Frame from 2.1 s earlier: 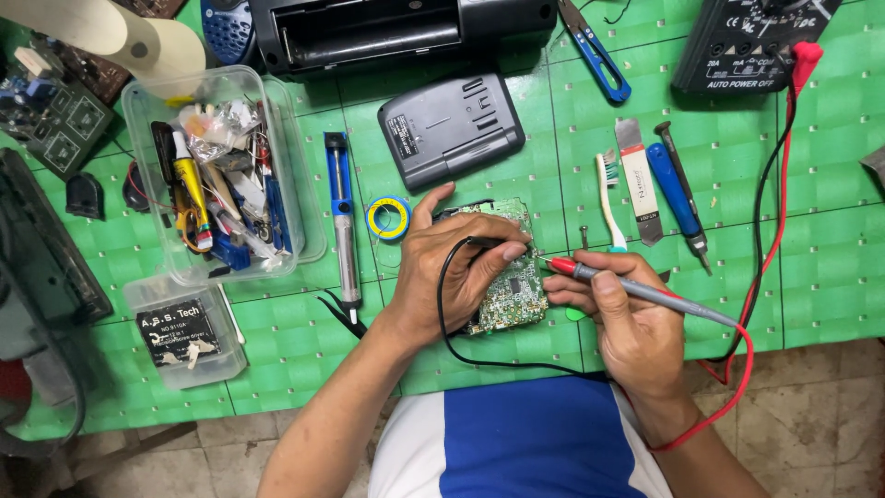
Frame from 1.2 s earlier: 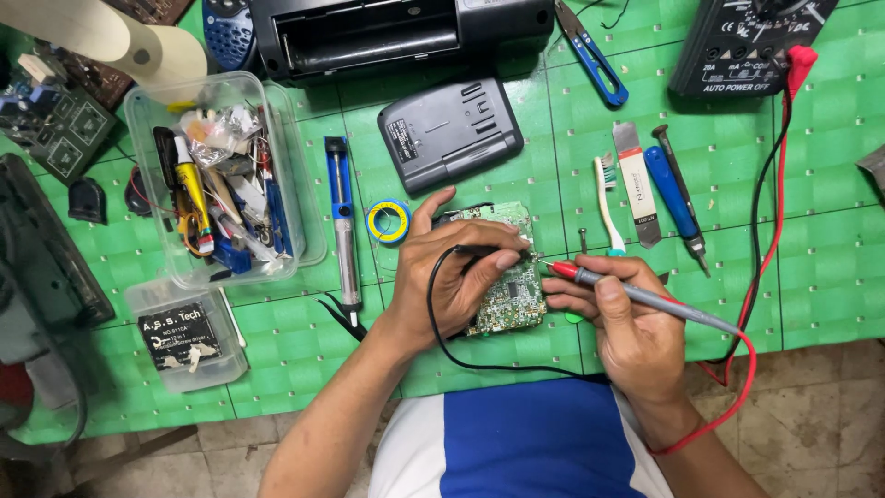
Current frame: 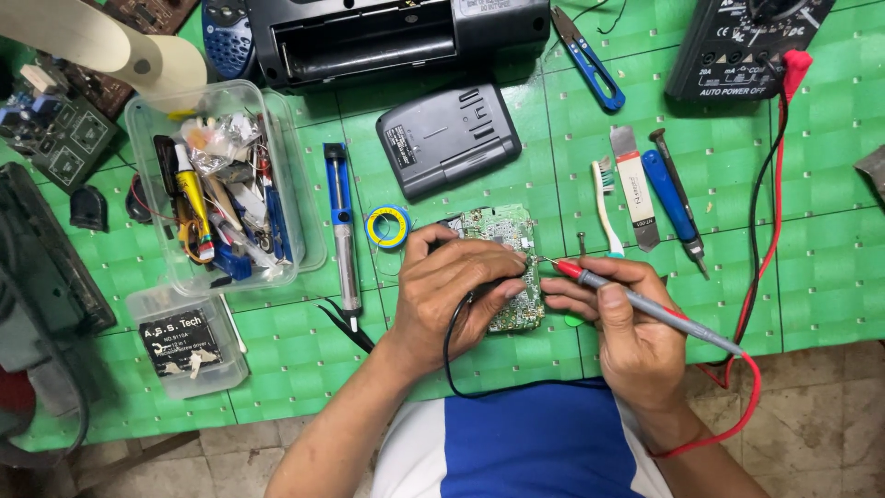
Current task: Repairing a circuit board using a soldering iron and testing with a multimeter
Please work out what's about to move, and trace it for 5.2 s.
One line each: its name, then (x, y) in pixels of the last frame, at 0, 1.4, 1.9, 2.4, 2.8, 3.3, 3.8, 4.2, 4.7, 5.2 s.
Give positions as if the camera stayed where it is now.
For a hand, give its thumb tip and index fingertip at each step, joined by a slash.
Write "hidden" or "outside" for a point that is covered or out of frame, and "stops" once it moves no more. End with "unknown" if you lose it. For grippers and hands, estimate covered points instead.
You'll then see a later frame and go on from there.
red and grey multimeter probe: (633, 299) (519, 373) (412, 422) (351, 436) (371, 427) (418, 397) (454, 372) (482, 384) (542, 361) (468, 348)
black multimeter probe: (484, 288) (386, 359) (368, 364) (390, 354) (381, 370) (373, 385) (379, 381) (403, 364) (401, 358) (394, 364)
green and brown circuit board: (505, 270) (472, 289) (438, 323) (385, 325) (395, 326) (426, 318) (418, 319) (423, 310) (442, 293) (436, 294)
black cassette mechanism chassis: (454, 230) (454, 230) (454, 230) (454, 230) (436, 286) (450, 278) (450, 259) (441, 261) (447, 255) (450, 253)
left hand: (524, 281)/(523, 274) (381, 371)/(405, 340) (360, 354)/(399, 353) (395, 339)/(419, 334) (399, 356)/(407, 346) (403, 367)/(400, 359) (406, 363)/(407, 350) (442, 345)/(436, 333) (440, 335)/(442, 326) (433, 334)/(433, 324)
right hand: (612, 285)/(589, 264) (534, 317)/(559, 300) (496, 350)/(499, 343) (459, 386)/(455, 378) (462, 386)/(459, 374) (492, 360)/(482, 355) (521, 323)/(506, 316) (520, 326)/(517, 318) (525, 323)/(550, 308) (468, 330)/(485, 296)

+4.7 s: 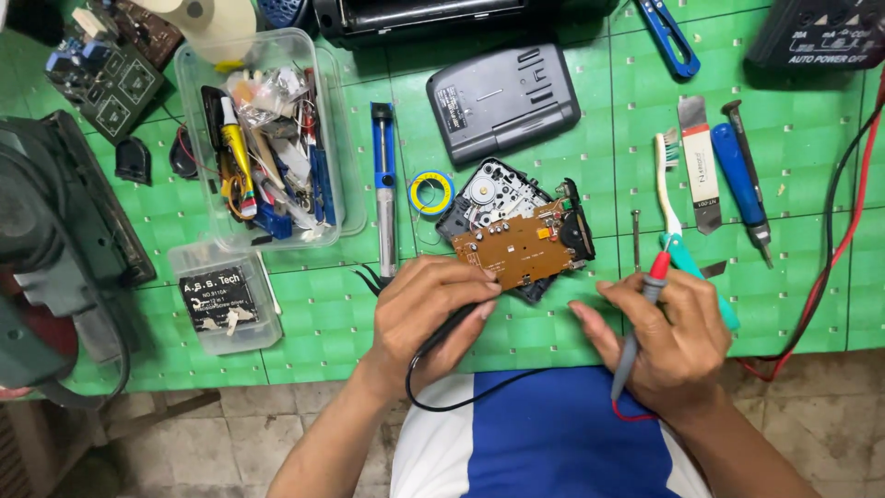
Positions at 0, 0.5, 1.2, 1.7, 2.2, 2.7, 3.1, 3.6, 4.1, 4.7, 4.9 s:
red and grey multimeter probe: (637, 325) (564, 303) (582, 318) (641, 307) (605, 276) (580, 231) stops
black multimeter probe: (451, 324) (441, 330) (472, 302) (432, 310) (408, 348) (434, 346) (435, 329) (436, 310) stops
thin metal precision screwdriver: (636, 243) (636, 243) (636, 243) (636, 243) (636, 243) (639, 231) (643, 220) (647, 268) (575, 279) stops
left hand: (492, 303)/(494, 294) (483, 303)/(484, 292) (515, 296)/(508, 277) (477, 288)/(477, 276) (434, 310)/(452, 286) (486, 308)/(456, 277) (494, 305)/(439, 249) (500, 302)/(433, 225) stops
right hand: (572, 301)/(603, 286) (514, 304)/(534, 269) (525, 301)/(552, 289) (623, 283)/(612, 256) (644, 278)/(612, 243) (628, 248)/(659, 245) (651, 237)/(658, 238) (634, 272)/(639, 262) (562, 282)/(562, 270) stops

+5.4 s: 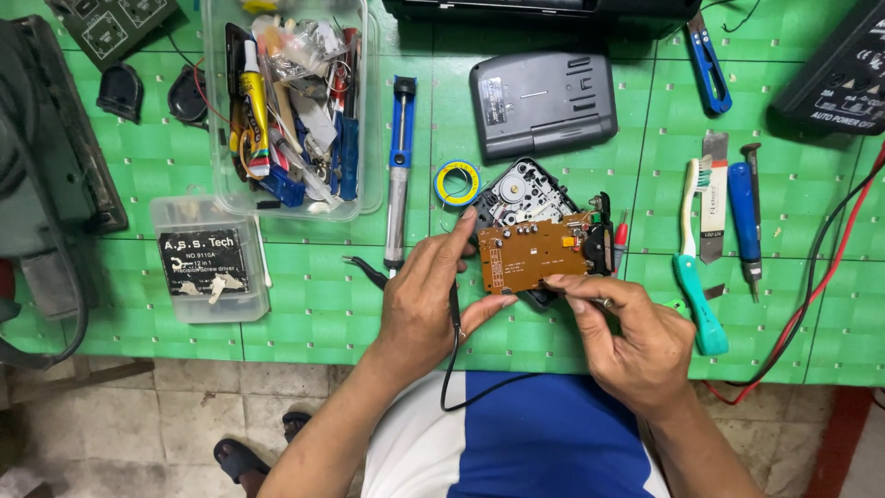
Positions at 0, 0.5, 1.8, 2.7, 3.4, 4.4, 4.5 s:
thin metal precision screwdriver: (581, 295) (582, 293) (597, 301) (591, 293) (574, 296) stops

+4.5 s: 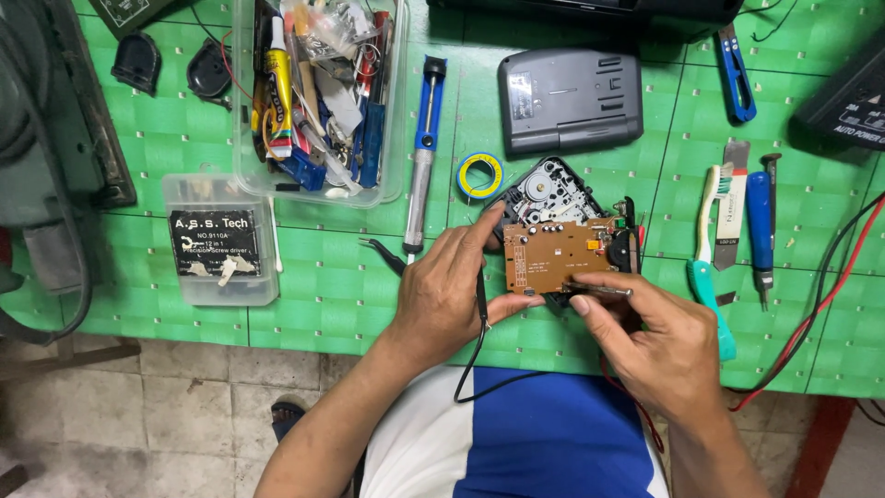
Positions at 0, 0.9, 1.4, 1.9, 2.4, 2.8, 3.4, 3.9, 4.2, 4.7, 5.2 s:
black multimeter probe: (481, 295) (484, 296) (483, 297) (484, 296) (485, 299) (489, 301) (498, 321) (509, 358) (523, 374) (538, 364) (538, 364)
green and brown circuit board: (564, 255) (566, 255) (565, 254) (566, 255) (567, 257) (567, 257) (569, 256) (574, 258) (576, 257) (588, 258) (595, 257)
thin metal precision screwdriver: (600, 289) (608, 277) (607, 277) (604, 276) (603, 280) (607, 280) (606, 276) (607, 277) (608, 277) (611, 274) hidden
left hand: (544, 303)/(496, 208) (546, 302)/(497, 208) (545, 301)/(497, 208) (546, 301)/(496, 210) (547, 301)/(498, 207) (551, 304)/(498, 215) (556, 305)/(501, 218) (544, 315)/(539, 276) (547, 316)/(548, 309) (568, 314)/(589, 297) (585, 298)/(619, 283)
right hand: (580, 300)/(582, 281) (601, 278)/(583, 295) (594, 281)/(587, 295) (590, 279)/(589, 292) (583, 282)/(585, 276) (585, 281)/(585, 280) (585, 279)/(590, 279) (585, 278)/(582, 279) (585, 279)/(581, 279) (586, 278)/(584, 279) (599, 281)/(603, 294)

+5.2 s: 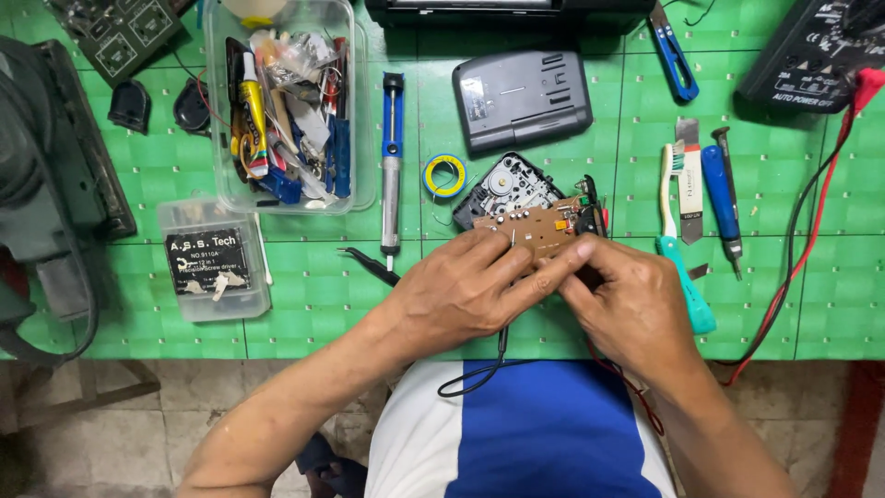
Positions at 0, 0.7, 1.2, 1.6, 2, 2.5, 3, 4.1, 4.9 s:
black multimeter probe: (502, 340) (502, 340) (507, 330) (510, 327) (513, 324) (539, 337) (533, 329) (543, 333) (576, 316)
left hand: (533, 271)/(565, 255) (534, 265)/(582, 246) (527, 263)/(583, 244) (523, 257)/(577, 241) (524, 258)/(578, 239) (521, 251)/(575, 232) (522, 252)/(574, 231) (521, 306)/(568, 225) (515, 330)/(507, 326)
right hand: (559, 260)/(565, 272) (579, 291)/(578, 284) (513, 356)/(510, 339) (524, 350)/(502, 332) (522, 356)/(509, 341) (525, 399)/(521, 386) (522, 388)/(518, 376) (539, 386)/(527, 369) (596, 308)/(594, 289)

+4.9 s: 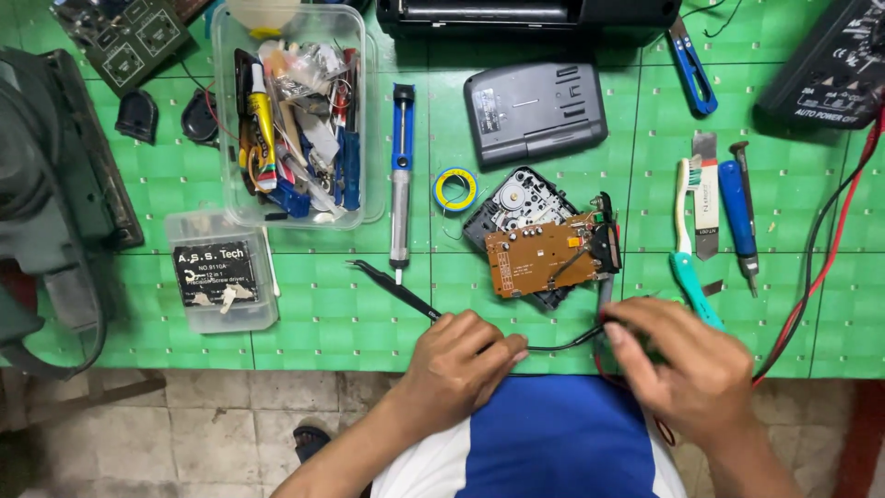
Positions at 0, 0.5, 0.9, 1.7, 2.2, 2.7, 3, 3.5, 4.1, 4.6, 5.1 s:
thin metal precision screwdriver: hidden (607, 251) (596, 268) (649, 205) (656, 217) (657, 216) (658, 216) (661, 208) (661, 212) stops
small thin metal-tipped tool: hidden hidden hidden hidden hidden hidden hidden hidden (274, 163) (302, 148) (413, 241)
left hand: (525, 349)/(517, 345) (509, 322)/(503, 318) (518, 306)/(503, 291) (497, 282)/(493, 296) (478, 300)/(457, 314) (300, 183)/(296, 166) (322, 171)/(304, 150) (319, 166)/(306, 159) (305, 128)/(286, 153) (289, 131)/(284, 159) (400, 225)/(400, 243)
right hand: (609, 328)/(607, 308) (593, 252)/(596, 251) (606, 266)/(599, 259) (658, 232)/(667, 232) (692, 233)/(695, 232) (689, 236)/(691, 229) (689, 234)/(685, 231) (688, 232)/(686, 232) (688, 232)/(683, 233) (681, 234)/(682, 233) (584, 319)/(613, 284)

